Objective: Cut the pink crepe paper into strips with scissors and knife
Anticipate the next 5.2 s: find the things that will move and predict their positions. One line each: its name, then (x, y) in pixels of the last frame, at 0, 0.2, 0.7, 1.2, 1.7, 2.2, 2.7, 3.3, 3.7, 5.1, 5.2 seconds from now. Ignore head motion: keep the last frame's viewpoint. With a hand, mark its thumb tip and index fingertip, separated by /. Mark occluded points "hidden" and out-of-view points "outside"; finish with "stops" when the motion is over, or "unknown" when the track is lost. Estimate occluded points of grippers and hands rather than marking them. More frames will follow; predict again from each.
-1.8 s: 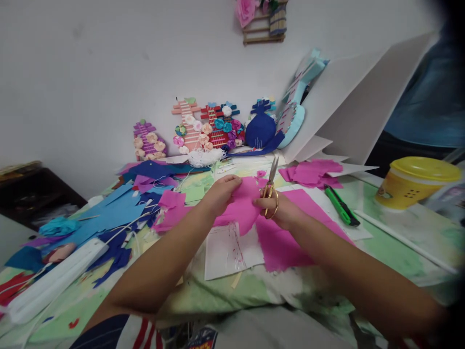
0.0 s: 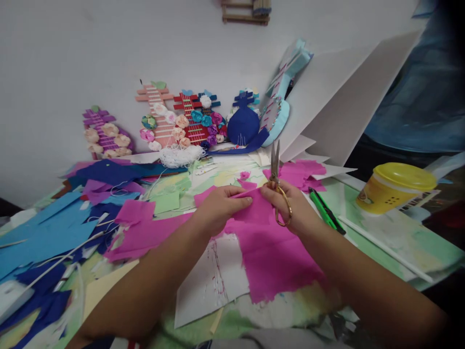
gold-handled scissors: (277, 185) (281, 187) (265, 221) (258, 216) (253, 211) (253, 209) (255, 214) (252, 211) (249, 208) (251, 213) (250, 212)
small pink crepe paper piece: (251, 202) (243, 199) (226, 187) (224, 187) (220, 186) (222, 187) (224, 187) (226, 191) (225, 191) (230, 201) (229, 202)
left hand: (258, 200)/(253, 198) (246, 193)/(240, 192) (225, 180)/(219, 178) (222, 180)/(215, 179) (218, 179)/(212, 178) unknown
right hand: (258, 189)/(263, 194) (268, 193)/(277, 199) (248, 224)/(261, 227) (243, 221)/(263, 226) (242, 221)/(259, 228) (242, 220)/(258, 229) (243, 221)/(259, 227) (237, 216)/(256, 223) (236, 214)/(254, 221) (235, 219)/(250, 224) (235, 220)/(251, 225)

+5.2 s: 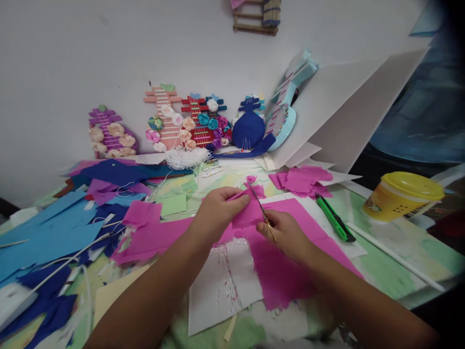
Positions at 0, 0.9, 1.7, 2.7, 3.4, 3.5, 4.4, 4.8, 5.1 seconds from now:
gold-handled scissors: (265, 217) (286, 200) (287, 181) (273, 221) (282, 227) (282, 226) (284, 220) (275, 212) (274, 211)
small pink crepe paper piece: (248, 207) (254, 201) (250, 193) (243, 188) (252, 205) (253, 204) (252, 199) stops
left hand: (253, 196)/(252, 201) (254, 195)/(253, 191) (249, 191)/(243, 194) (236, 184)/(236, 182) (246, 195)/(248, 193) (247, 196)/(249, 195) (243, 194)/(244, 192) stops
right hand: (251, 225)/(266, 231) (256, 210)/(266, 202) (275, 177)/(269, 195) (258, 220)/(256, 228) (266, 234)/(271, 233) (266, 233)/(275, 233) (267, 222)/(283, 227) (264, 225)/(283, 226) (263, 224)/(280, 228)

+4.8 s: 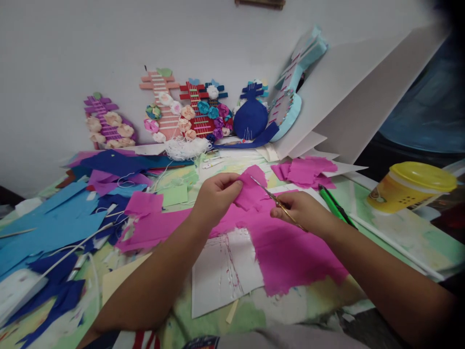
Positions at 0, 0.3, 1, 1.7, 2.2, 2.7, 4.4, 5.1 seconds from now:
gold-handled scissors: (278, 203) (276, 201) (274, 202) (348, 184) (333, 180) (315, 161) (259, 226) (255, 199)
small pink crepe paper piece: (252, 189) (251, 188) (256, 192) (312, 176) (296, 187) (300, 170) hidden hidden
pale yellow card: (119, 280) (119, 280) (119, 280) (119, 280) (119, 280) (119, 280) (132, 314) (249, 300)
left hand: (244, 184)/(246, 182) (243, 183)/(247, 182) (249, 186)/(253, 187) (313, 166)/(306, 168) (206, 114)/(210, 124) (171, 144)/(168, 144) (98, 294)/(92, 295) (249, 257)/(241, 255)
right hand: (266, 215)/(285, 217) (265, 214)/(282, 218) (263, 212)/(284, 214) (331, 177)/(318, 189) (304, 185)/(309, 186) (300, 171)/(305, 171) (256, 240)/(264, 231) (257, 202)/(257, 202)

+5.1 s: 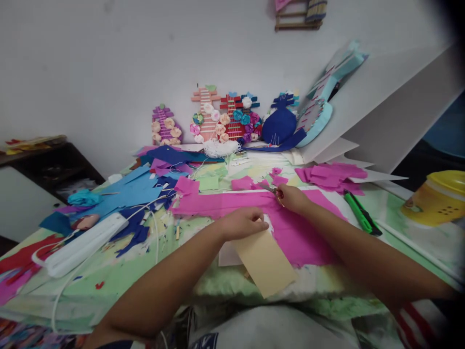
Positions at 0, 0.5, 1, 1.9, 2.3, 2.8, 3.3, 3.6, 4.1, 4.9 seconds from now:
gold-handled scissors: (276, 193) (270, 203) (276, 193) (303, 174) (284, 187) (283, 184) (279, 180) (283, 180) (278, 182) (268, 191)
pale yellow card: (264, 262) (276, 269) stops
left hand: (268, 226)/(261, 227) (282, 240)/(278, 242) (281, 238)/(279, 238) (283, 238)/(281, 234) (285, 236)/(282, 233) (283, 238)/(280, 234) stops
right hand: (278, 196)/(278, 196) (269, 212)/(273, 205) (279, 197)/(290, 193) (293, 184)/(306, 184) (285, 196)/(294, 190) (278, 187)/(289, 183) (278, 184)/(286, 177) (281, 187)/(290, 179) (277, 187)/(285, 182) (276, 193)/(275, 194)

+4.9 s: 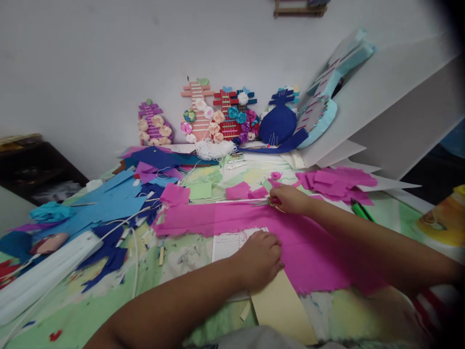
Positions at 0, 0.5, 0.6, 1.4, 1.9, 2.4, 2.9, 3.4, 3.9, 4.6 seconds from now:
gold-handled scissors: (267, 202) (272, 193) (272, 194) (316, 200) (333, 263) (308, 225) (292, 240) (290, 243) (288, 246) (285, 261)
pale yellow card: (280, 305) (280, 304) (280, 304) (279, 305) (327, 326) (300, 248) (298, 251) (297, 252) (296, 254) (293, 258)
left hand: (285, 265)/(281, 258) (285, 265)/(281, 257) (285, 265)/(281, 258) (283, 265)/(275, 267) (317, 334)/(307, 295) (297, 325)/(284, 301) (293, 320)/(279, 309) (294, 318)/(278, 317) (266, 223)/(260, 226) (269, 218)/(269, 205)
right hand: (276, 204)/(275, 204) (276, 198)/(277, 199) (276, 198)/(276, 199) (300, 215)/(305, 217) (312, 281)/(320, 273) (301, 234)/(316, 238) (300, 245)/(290, 234) unknown

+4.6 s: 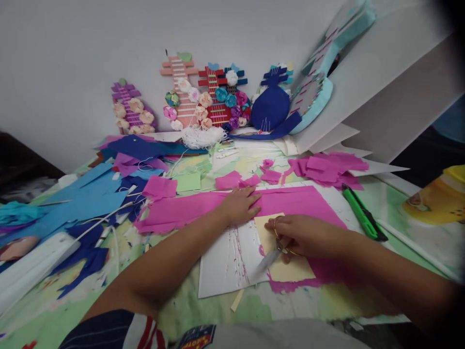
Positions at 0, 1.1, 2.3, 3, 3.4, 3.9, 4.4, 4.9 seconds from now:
gold-handled scissors: (277, 249) (321, 200) (322, 204) stops
green utility knife: (363, 214) (363, 214) (368, 199) (345, 163) (356, 190) (294, 184) (292, 194) (290, 193)
left hand: (261, 207)/(261, 194) (265, 220)/(253, 221) (291, 275)/(282, 259) (288, 274)/(284, 259) (289, 274)/(283, 258) (289, 274)/(282, 255) (288, 273)/(283, 255) (288, 274)/(285, 247)
right hand: (289, 246)/(272, 239) (305, 211)/(317, 214) (352, 185)/(360, 171) (338, 194)/(334, 191) (316, 186)/(312, 195) (271, 193)/(267, 187) (264, 211)/(261, 206) (262, 212)/(260, 210)

